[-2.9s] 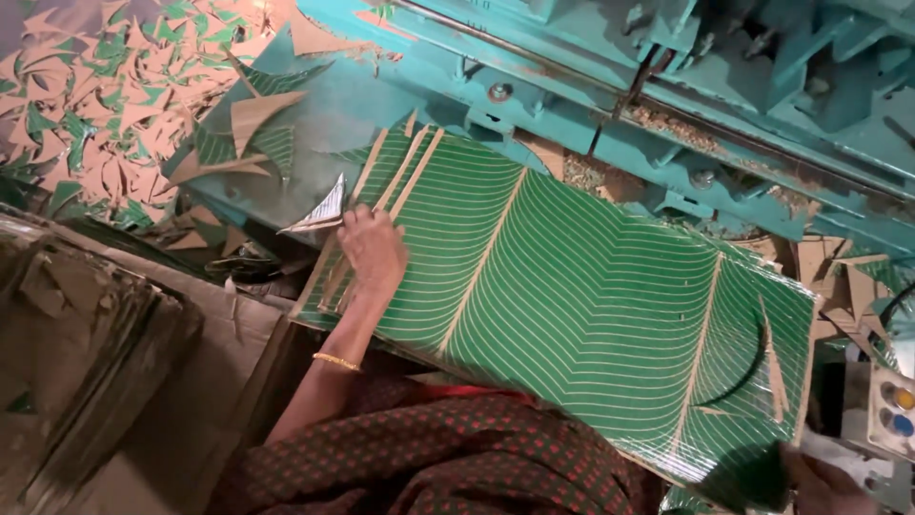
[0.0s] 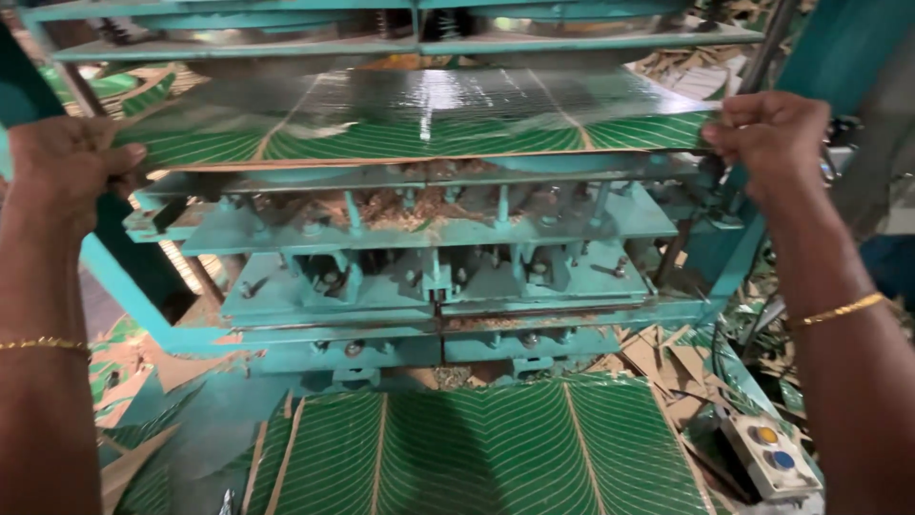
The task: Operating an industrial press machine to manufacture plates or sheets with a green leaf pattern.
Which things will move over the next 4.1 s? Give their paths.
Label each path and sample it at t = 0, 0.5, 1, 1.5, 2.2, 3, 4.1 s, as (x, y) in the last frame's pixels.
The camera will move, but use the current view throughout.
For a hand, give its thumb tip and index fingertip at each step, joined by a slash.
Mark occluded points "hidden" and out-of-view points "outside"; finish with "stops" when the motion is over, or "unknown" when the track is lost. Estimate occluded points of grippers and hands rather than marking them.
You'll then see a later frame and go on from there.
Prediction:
green leaf-pattern sheet: (422, 117) (399, 116) (399, 103) (399, 103) hidden hidden hidden
green leaf-pattern sheet: (479, 458) (479, 458) (479, 458) (479, 458) (479, 458) (479, 458) (468, 485)
control box with yellow and blue buttons: (768, 455) (768, 455) (768, 455) (753, 433) (751, 432) (751, 418) (764, 418)
right hand: (711, 124)/(725, 107) (686, 130)/(703, 123) (674, 243)/(734, 167) (744, 452)/(763, 430) (736, 451)/(762, 430) (737, 444)/(770, 425) outside/(729, 513)

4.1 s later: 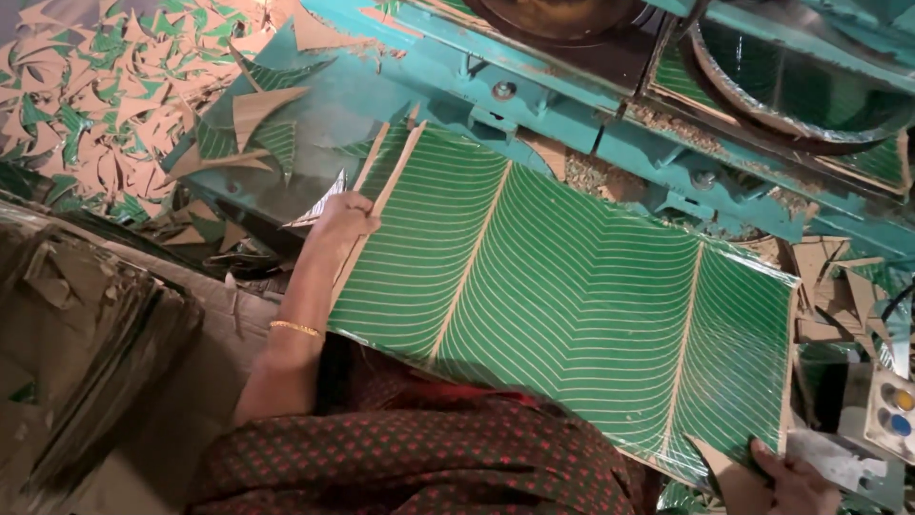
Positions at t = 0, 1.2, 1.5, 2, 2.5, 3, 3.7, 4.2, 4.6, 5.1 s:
green leaf-pattern sheet: (572, 300) (587, 302) (600, 311) (604, 302) (616, 289) (611, 299) (555, 310) (574, 273) (593, 239) (590, 225)
green and brown paper offcut: (875, 164) (875, 164) (875, 164) (875, 164) (875, 164) (875, 164) (875, 164) outside hidden hidden
left hand: (381, 221)/(377, 211) (386, 215)/(379, 206) (392, 217)/(368, 214) (404, 230)/(387, 225) (406, 160)/(394, 129) (420, 48)/(379, 35) (354, 283)/(363, 234) unknown
right hand: (758, 467)/(762, 448) (858, 483)/(854, 481) (840, 485)/(834, 481) (802, 463)/(806, 471) (824, 479)/(820, 484) (820, 487)/(828, 473) (755, 320)/(802, 286) (857, 217)/(902, 216) (790, 428)/(792, 403) (791, 419)/(825, 392)

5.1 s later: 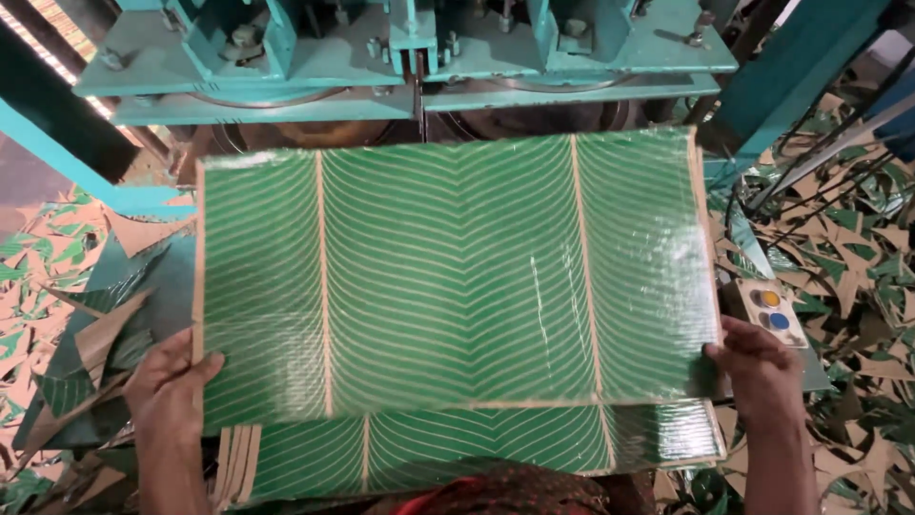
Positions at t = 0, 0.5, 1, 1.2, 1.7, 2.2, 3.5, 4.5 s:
green leaf-pattern sheet: (457, 275) (456, 158) (458, 141) (453, 140) (452, 142) (447, 138) (449, 104) hidden
control box with yellow and blue buttons: (768, 312) (768, 312) (768, 312) (768, 312) (768, 312) (768, 312) (818, 293) (785, 300)
left hand: (209, 359)/(192, 338) (193, 207)/(197, 190) (220, 187)/(209, 168) (221, 181)/(209, 164) (212, 177)/(201, 160) (221, 163)/(212, 151) (340, 322)/(313, 305) (329, 322)/(283, 299)
right hand: (710, 355)/(722, 316) (717, 193)/(710, 170) (704, 146)/(722, 140) (707, 146)/(724, 142) (716, 153)/(715, 136) (687, 150)/(695, 141) (791, 325)/(827, 308) (759, 328)/(804, 324)

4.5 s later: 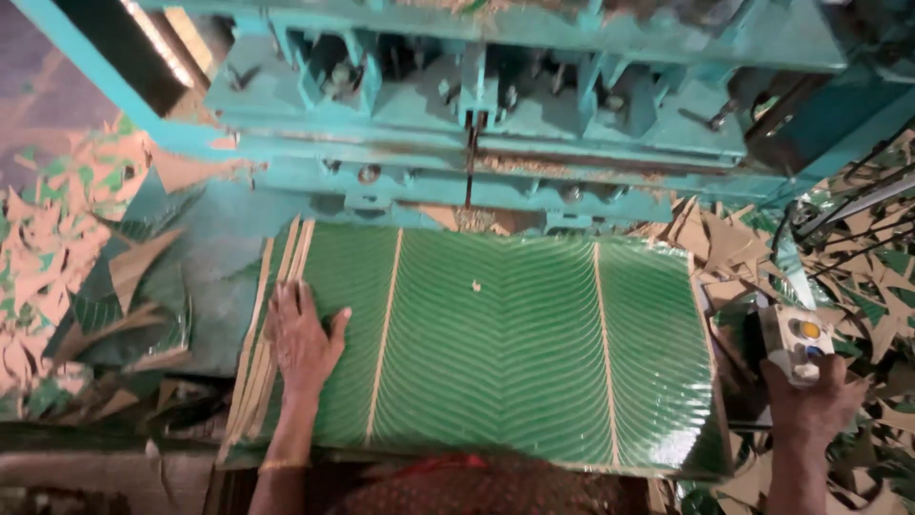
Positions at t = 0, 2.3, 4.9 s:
green leaf-pattern sheet: (493, 351) hidden outside
control box with yellow and blue buttons: (801, 343) hidden (869, 363)

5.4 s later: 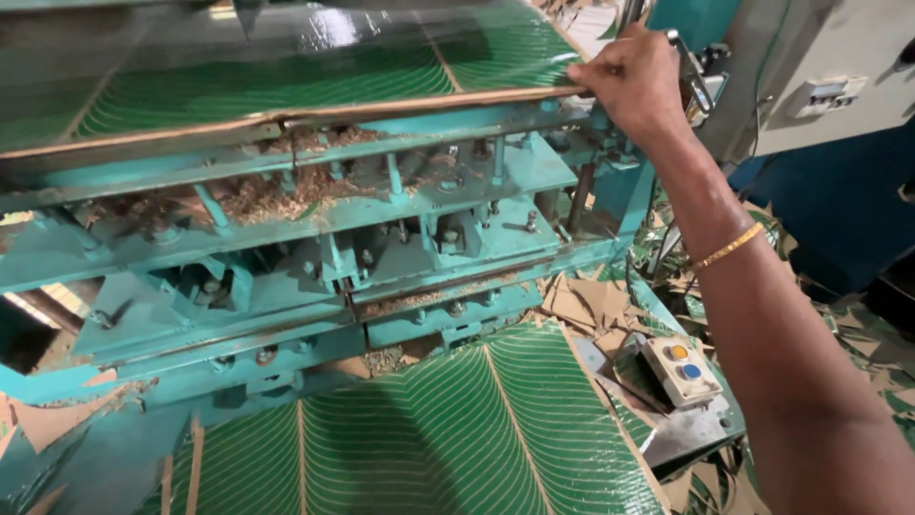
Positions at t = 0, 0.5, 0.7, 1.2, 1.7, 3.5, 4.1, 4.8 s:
green leaf-pattern sheet: (407, 443) (407, 443) (407, 443) (407, 443) (407, 443) (423, 460) (528, 471) (430, 480)
control box with yellow and blue buttons: (681, 369) (681, 369) (684, 363) (690, 352) (691, 358) (732, 322) (735, 287) (628, 381)
right hand: (576, 73)/(592, 69) (556, 166)/(605, 66) (615, 283)/(658, 236) (671, 373)/(687, 343) (674, 378)/(694, 348) (712, 325)/(750, 300) (724, 296)/(756, 259) (626, 425)/(660, 415)

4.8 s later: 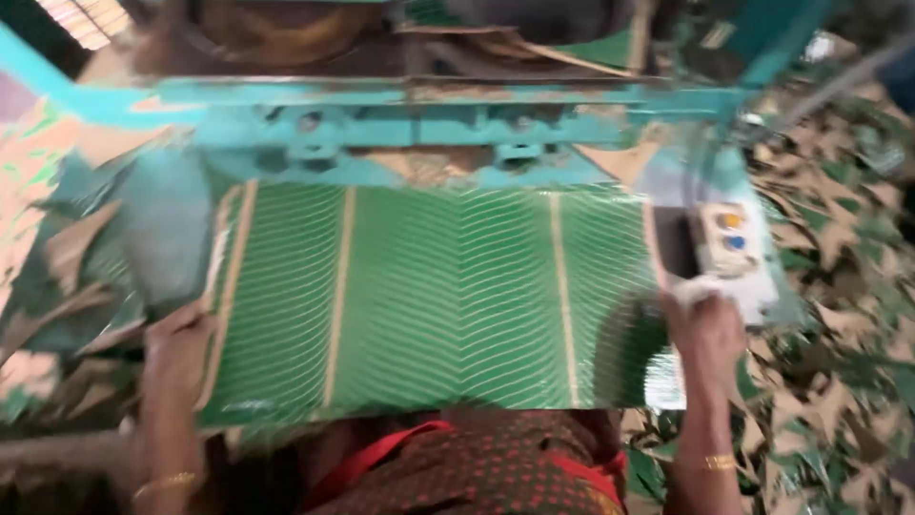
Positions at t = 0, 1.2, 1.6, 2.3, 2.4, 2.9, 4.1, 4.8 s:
green leaf-pattern sheet: (450, 298) (464, 311) (462, 298) (435, 200) (430, 193) (414, 81) (407, 46) (430, 23)
left hand: (212, 323)/(212, 316) (220, 323)/(205, 335) (208, 329)/(185, 346) (214, 311)/(199, 301) (206, 310)/(191, 301) (124, 140)/(119, 125) (115, 37)/(109, 54) (222, 172)/(203, 172)
right hand: (660, 301)/(700, 300) (695, 326)/(688, 310) (717, 305)/(703, 298) (637, 288)/(652, 286) (640, 278)/(655, 281) (689, 119)/(689, 107) (660, 79)/(668, 70) (670, 160)/(694, 142)

